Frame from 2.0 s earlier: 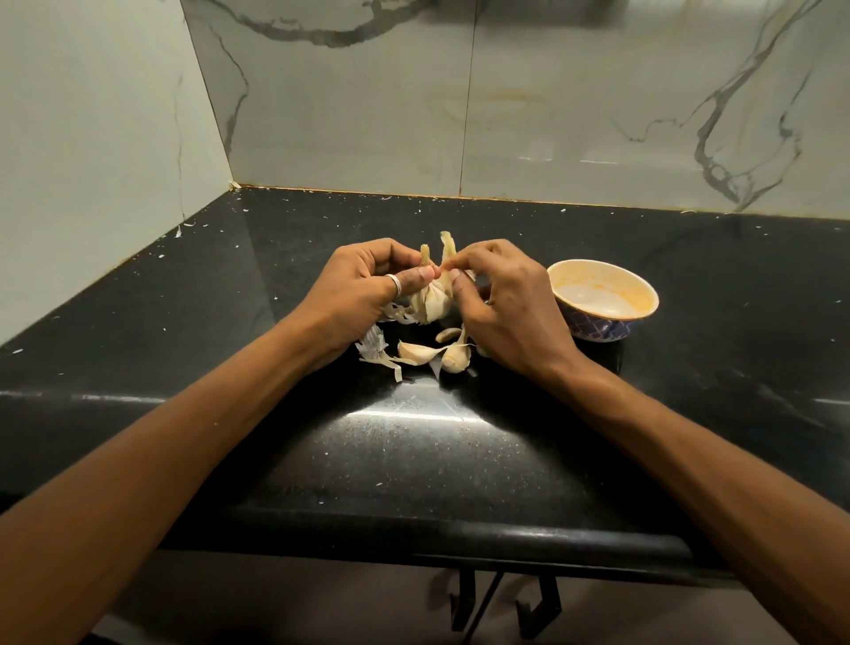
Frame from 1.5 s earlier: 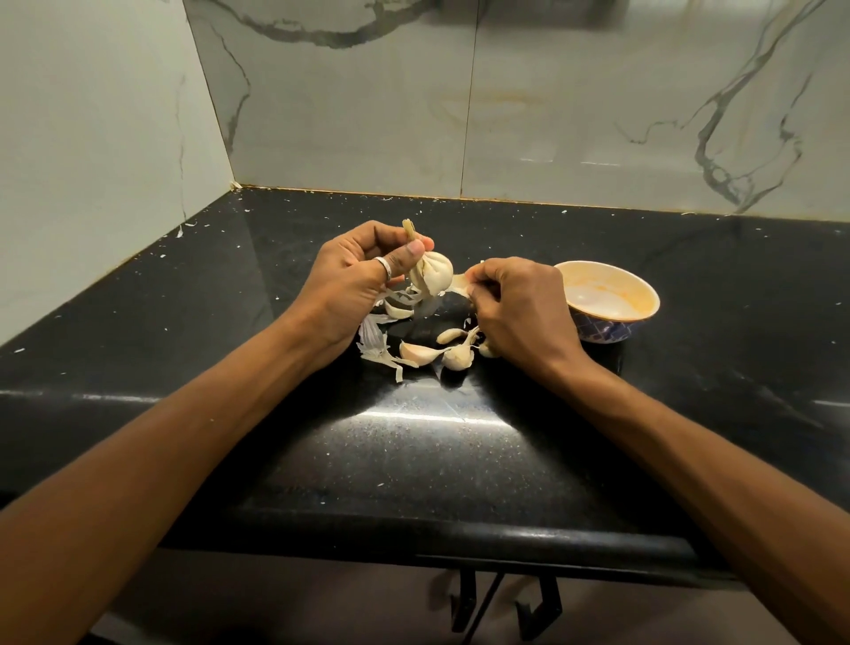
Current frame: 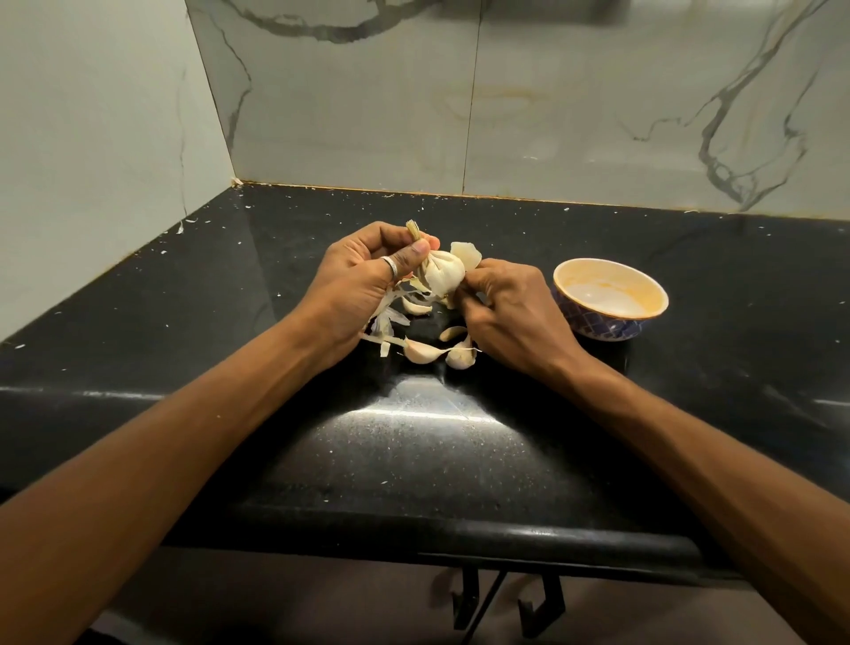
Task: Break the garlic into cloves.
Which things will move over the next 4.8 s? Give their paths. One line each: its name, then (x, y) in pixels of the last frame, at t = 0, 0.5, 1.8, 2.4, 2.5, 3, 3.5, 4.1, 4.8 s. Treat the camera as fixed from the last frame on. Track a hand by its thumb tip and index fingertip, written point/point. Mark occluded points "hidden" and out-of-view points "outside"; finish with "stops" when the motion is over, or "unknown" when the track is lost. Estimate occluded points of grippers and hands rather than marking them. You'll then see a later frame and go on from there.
garlic bulb: (442, 271) (435, 268) (439, 297) (441, 296) (442, 296) (431, 292) (427, 284) (425, 281) (430, 275)
left hand: (422, 251)/(425, 249) (417, 247)/(415, 242) (443, 282)/(439, 266) (442, 281)/(444, 269) (443, 282)/(446, 270) (457, 286)/(436, 271) (426, 264)/(429, 259) (414, 254)/(417, 252) (435, 263)/(437, 236)
right hand: (462, 290)/(464, 311) (446, 287)/(461, 303) (440, 275)/(452, 293) (436, 283)/(453, 294) (436, 283)/(455, 294) (439, 289)/(453, 289) (446, 302)/(448, 302) (431, 299)/(449, 260) (424, 295)/(431, 268)

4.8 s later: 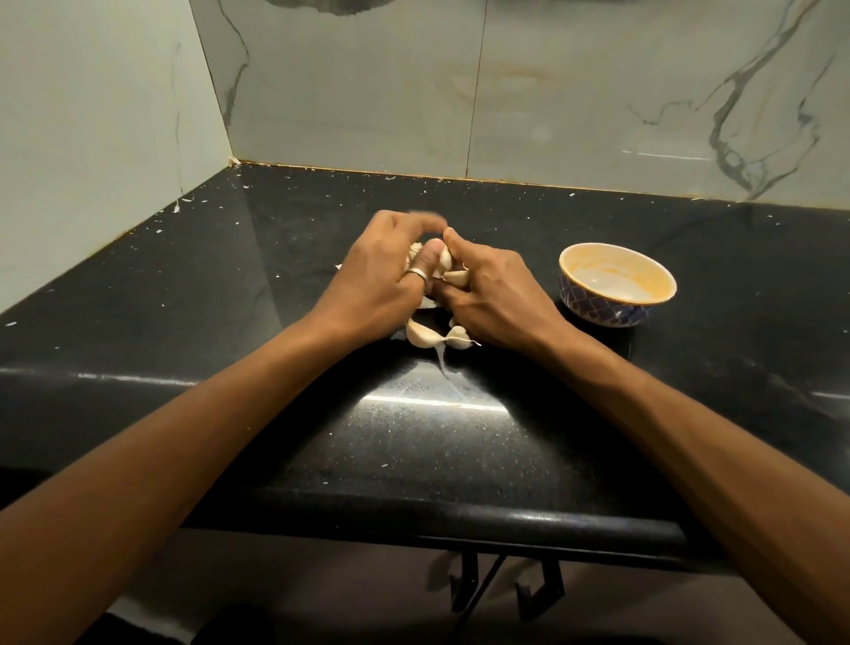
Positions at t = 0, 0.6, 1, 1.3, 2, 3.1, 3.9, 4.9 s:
garlic bulb: (433, 258) (420, 260) (419, 262) (419, 264) (422, 272) (415, 260) (418, 256) (408, 260)
left hand: (438, 245)/(441, 217) (420, 267)/(438, 233) (407, 266)/(427, 244) (394, 272)/(423, 247) (421, 290)/(451, 247) (412, 269)/(424, 222) (429, 267)/(427, 236) (408, 272)/(426, 223)
right hand: (426, 278)/(433, 251) (452, 272)/(429, 240) (451, 268)/(433, 273) (441, 270)/(440, 290) (436, 271)/(435, 287) (407, 271)/(429, 263) (442, 252)/(439, 276) (461, 242)/(448, 247)

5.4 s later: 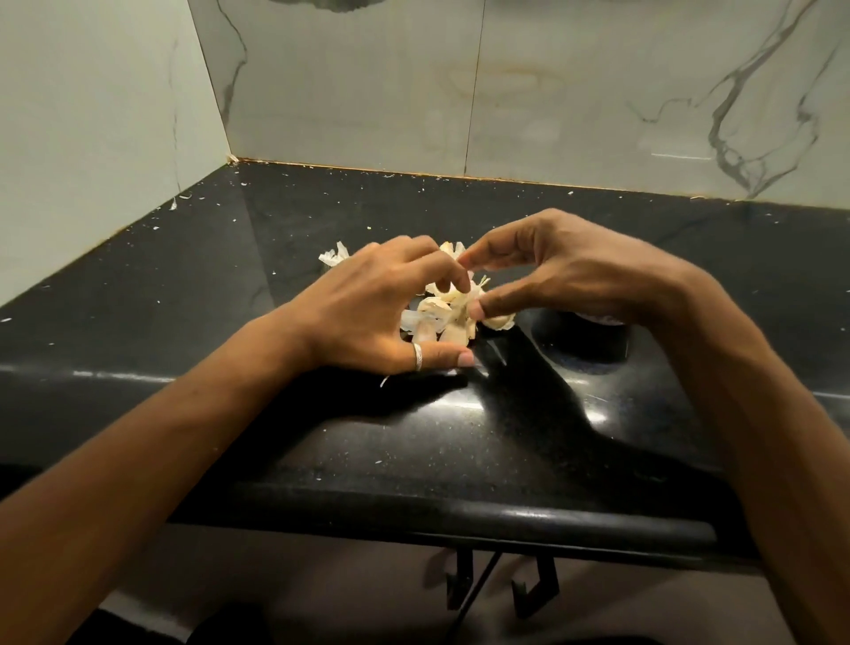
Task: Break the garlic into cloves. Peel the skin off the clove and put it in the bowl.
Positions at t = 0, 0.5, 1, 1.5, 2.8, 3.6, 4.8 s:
small slender garlic clove: hidden (459, 319) (459, 319) (469, 322) (459, 231) stops
large pinkish garlic clove: (425, 334) hidden hidden hidden (395, 291) stops
plump white garlic clove: (454, 334) (446, 320) (436, 303) (425, 285) stops
papery garlic skins: (445, 303) (442, 279) (471, 264) stops
left hand: (470, 353)/(468, 290) (437, 311)/(439, 276) (455, 281)/(455, 261) (465, 323)/(470, 298) (453, 250)/(456, 225) (459, 254)/(455, 230) (462, 254)/(456, 235)
right hand: (470, 316)/(450, 277) (459, 324)/(442, 275) (468, 284)/(450, 261) (477, 323)/(464, 306) (476, 233)/(468, 218) (476, 233)/(464, 234) (477, 223)/(463, 231)

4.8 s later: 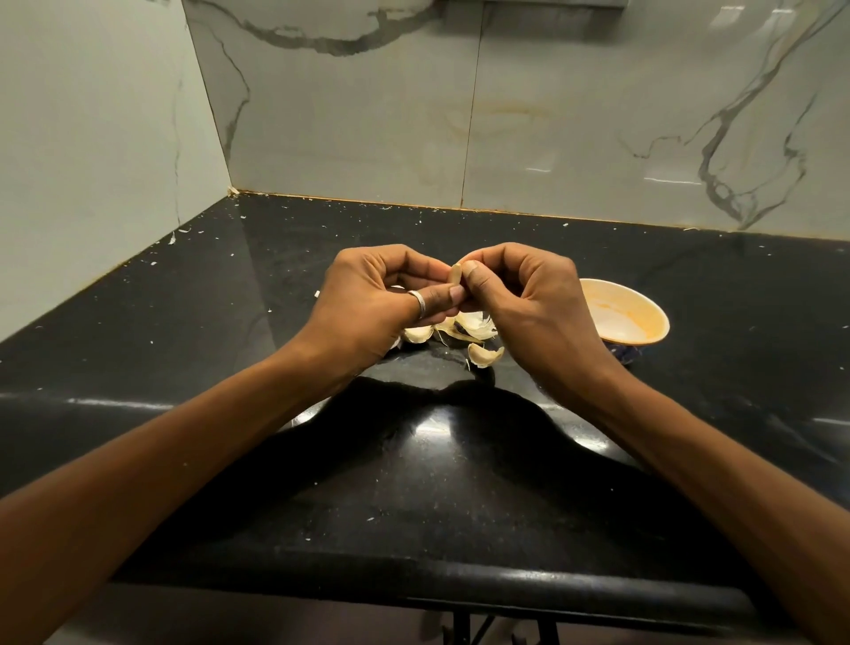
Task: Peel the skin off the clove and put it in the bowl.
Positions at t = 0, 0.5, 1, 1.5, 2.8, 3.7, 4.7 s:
small slender garlic clove: (454, 275) (456, 263) (452, 282) (447, 288) (456, 282) (425, 240) (424, 237)
left hand: (456, 299)/(451, 278) (456, 288)/(457, 264) (455, 302)/(455, 281) (455, 307)/(451, 289) (458, 301)/(458, 262) (434, 257)/(424, 223) (429, 252)/(423, 222)
right hand: (472, 266)/(458, 273) (473, 263)/(466, 266) (468, 274)/(458, 280) (464, 283)/(456, 290) (467, 271)/(461, 285) (475, 267)/(466, 282) (470, 283)/(453, 278)

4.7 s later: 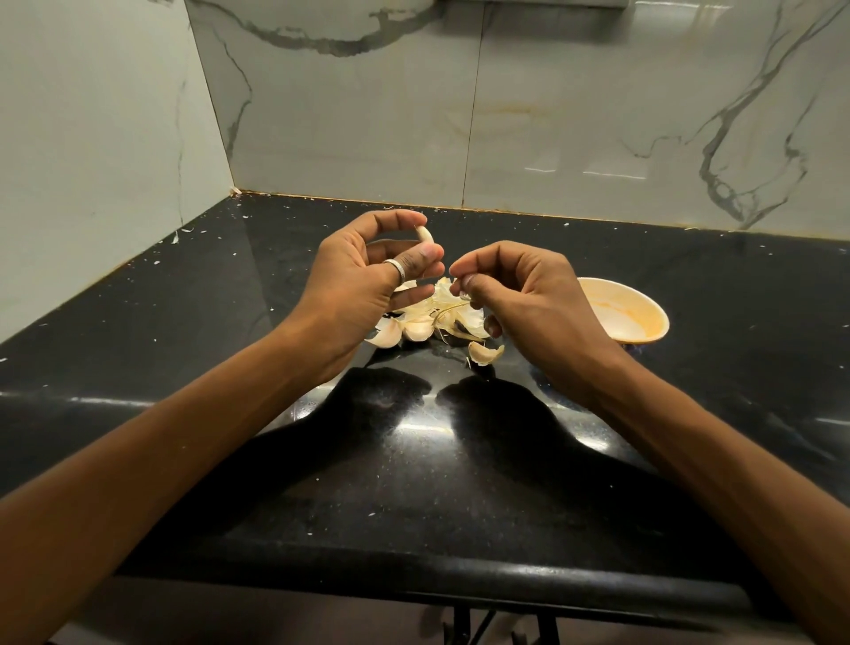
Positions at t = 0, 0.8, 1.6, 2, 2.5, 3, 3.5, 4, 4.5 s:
small slender garlic clove: (425, 235) (459, 263) (460, 281) (460, 273) (461, 277) (446, 258) (417, 235) (434, 241) (456, 263)
left hand: (430, 251)/(424, 221) (451, 282)/(455, 253) (452, 285)/(461, 266) (453, 284)/(460, 264) (458, 292)/(471, 248) (455, 280)/(450, 240) (426, 250)/(419, 221) (430, 266)/(433, 225) (450, 289)/(453, 243)
right hand: (471, 282)/(454, 276) (476, 254)/(466, 260) (483, 272)/(468, 283) (481, 266)/(470, 274) (476, 270)/(466, 280) (482, 264)/(473, 278) (487, 261)/(479, 272) (496, 268)/(477, 264) (477, 259)/(464, 263)

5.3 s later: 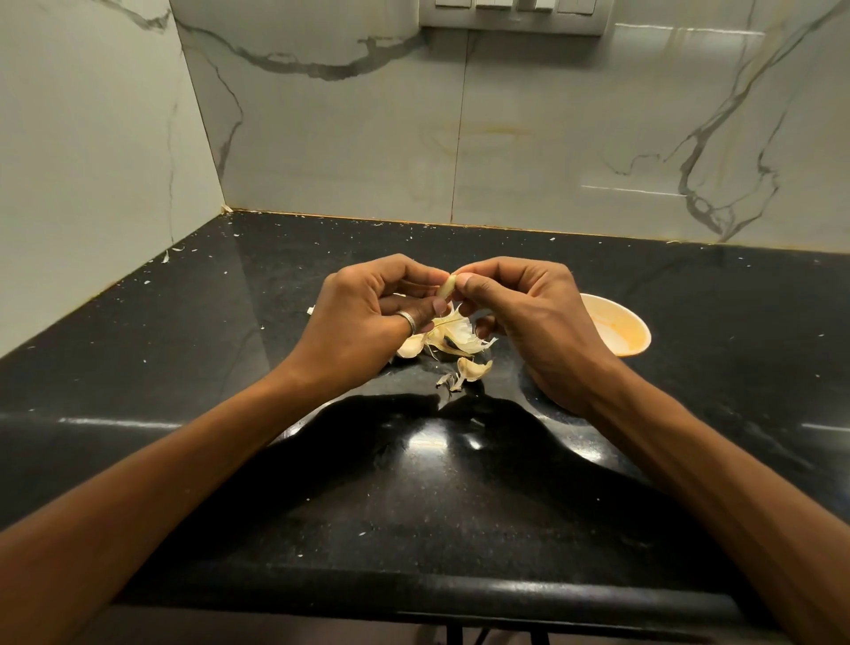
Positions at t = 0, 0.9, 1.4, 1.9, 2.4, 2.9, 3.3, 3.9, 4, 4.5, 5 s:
small slender garlic clove: (448, 287) (445, 297) (447, 283) (434, 276) (429, 268) (441, 275) (446, 279) stops
left hand: (441, 310)/(448, 280) (439, 315)/(445, 295) (440, 303)/(448, 264) (431, 296)/(446, 261) (427, 286)/(439, 249) (439, 300)/(442, 272) (442, 304)/(445, 280) (439, 299)/(445, 274) (438, 299)/(445, 268) stops

